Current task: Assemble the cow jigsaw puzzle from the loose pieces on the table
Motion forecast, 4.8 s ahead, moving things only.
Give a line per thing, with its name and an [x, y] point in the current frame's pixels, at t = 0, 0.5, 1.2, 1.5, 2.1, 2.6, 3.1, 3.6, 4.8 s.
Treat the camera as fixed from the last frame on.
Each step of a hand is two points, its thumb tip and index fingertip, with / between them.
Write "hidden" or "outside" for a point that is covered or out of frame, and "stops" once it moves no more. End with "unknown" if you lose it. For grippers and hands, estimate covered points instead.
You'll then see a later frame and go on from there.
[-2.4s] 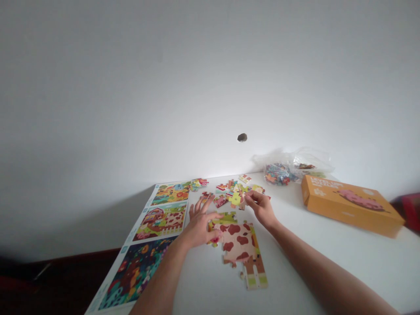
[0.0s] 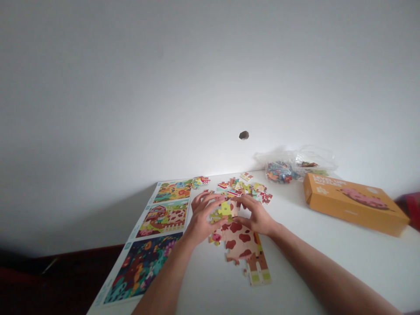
green and pink puzzle piece: [226, 209] [225, 209] [225, 214] [220, 231] [216, 250] stops
left hand: [224, 217]/[225, 199] [222, 216]/[222, 198] [218, 215]/[222, 207] [217, 213]/[221, 214] [218, 220]/[219, 221] [218, 227]/[220, 222] stops
right hand: [235, 219]/[231, 200] [237, 218]/[233, 200] [237, 224]/[234, 207] [233, 243]/[230, 223] [228, 267]/[228, 242] [226, 270]/[226, 243] [226, 268]/[227, 243] [226, 267]/[224, 243] [225, 267]/[222, 240]

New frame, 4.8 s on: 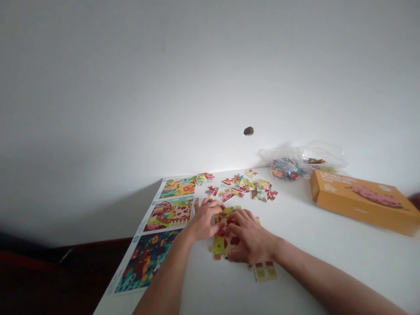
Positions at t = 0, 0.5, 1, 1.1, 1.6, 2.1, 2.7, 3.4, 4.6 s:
white fence puzzle piece: [250, 173] [250, 173] [250, 173] [250, 173] [250, 173] [251, 173] [238, 187] [229, 202] [230, 200]
left hand: [221, 223]/[225, 219] [223, 222]/[225, 219] [221, 222]/[224, 220] [221, 222]/[224, 221] [227, 228]/[230, 217] [221, 208]/[223, 204] [226, 211]/[227, 197] [224, 209]/[225, 192] [221, 205]/[226, 199]
right hand: [230, 262]/[227, 236] [232, 271]/[223, 246] [232, 266]/[224, 248] [232, 266]/[224, 249] [257, 196]/[256, 188] [255, 173]/[261, 172] [245, 186]/[245, 188] [235, 208]/[232, 191] [240, 201]/[236, 190]

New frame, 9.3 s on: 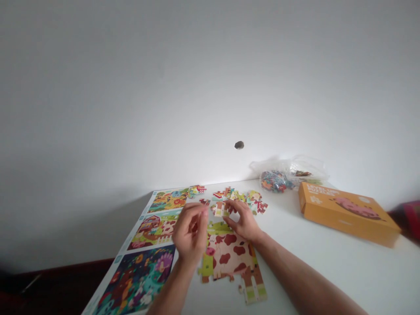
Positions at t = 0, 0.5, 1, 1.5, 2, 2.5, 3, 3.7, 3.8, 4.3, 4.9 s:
white fence puzzle piece: [220, 209] [221, 214] [225, 209] [229, 225] [229, 231] [226, 277] [226, 284] stops
left hand: [204, 215]/[202, 206] [214, 219]/[214, 210] [219, 245]/[224, 231] [223, 243]/[224, 216] [216, 237]/[223, 224] [218, 242]/[225, 235] [219, 245]/[226, 235] [223, 251]/[227, 234] [223, 252]/[227, 235] [224, 270]/[230, 235] [222, 272]/[231, 234]
right hand: [226, 219]/[225, 204] [226, 223]/[224, 207] [230, 219]/[231, 204] [235, 236]/[230, 217] [235, 243]/[230, 224] [238, 298]/[222, 270] [237, 298]/[211, 271] [238, 295]/[211, 272] [238, 295]/[213, 273] [248, 260]/[245, 263] [248, 278]/[231, 284]

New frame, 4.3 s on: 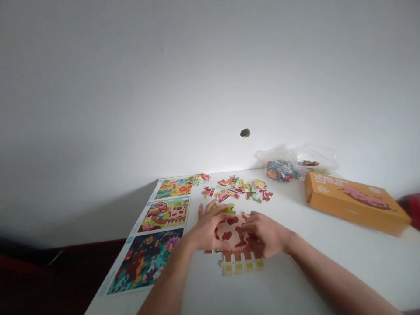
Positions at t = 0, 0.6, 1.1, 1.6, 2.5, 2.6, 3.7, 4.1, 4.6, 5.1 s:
partly assembled cow puzzle: [234, 237] [234, 237] [234, 237] [234, 237] [244, 240] stops
green and pink puzzle piece: [209, 251] hidden hidden [210, 241] [220, 245] stops
white fence puzzle piece: [233, 264] [233, 264] [233, 264] [233, 264] [246, 269] stops
left hand: [229, 251]/[235, 220] [228, 253]/[236, 219] [228, 250]/[236, 219] [211, 213]/[218, 209] [221, 213]/[226, 204] [221, 212]/[226, 203] [224, 221]/[229, 208] stops
right hand: [253, 243]/[249, 245] [252, 258]/[237, 263] [240, 249]/[231, 245] [241, 251]/[231, 229] [243, 219]/[238, 211] [244, 216]/[239, 205] [248, 208]/[245, 192] [246, 207]/[243, 198] stops

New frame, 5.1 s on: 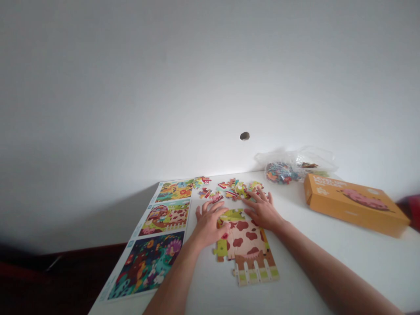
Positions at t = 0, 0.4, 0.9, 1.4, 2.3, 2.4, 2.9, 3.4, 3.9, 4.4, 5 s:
green puzzle piece with white patch: hidden hidden hidden hidden [247, 197] [245, 198] [231, 207] stops
left hand: [226, 225]/[229, 211] [225, 224]/[229, 211] [225, 224]/[229, 211] [226, 224]/[229, 211] [226, 224]/[229, 211] [226, 224]/[229, 210] [225, 214]/[226, 196] [227, 209]/[227, 198] [229, 211]/[227, 197] stops
right hand: [247, 210]/[242, 200] [245, 211]/[240, 200] [245, 211]/[240, 200] [246, 211]/[240, 201] [246, 211]/[239, 203] [245, 212]/[239, 203] [244, 215]/[234, 210] [239, 217]/[236, 196] [241, 214]/[238, 197] stops

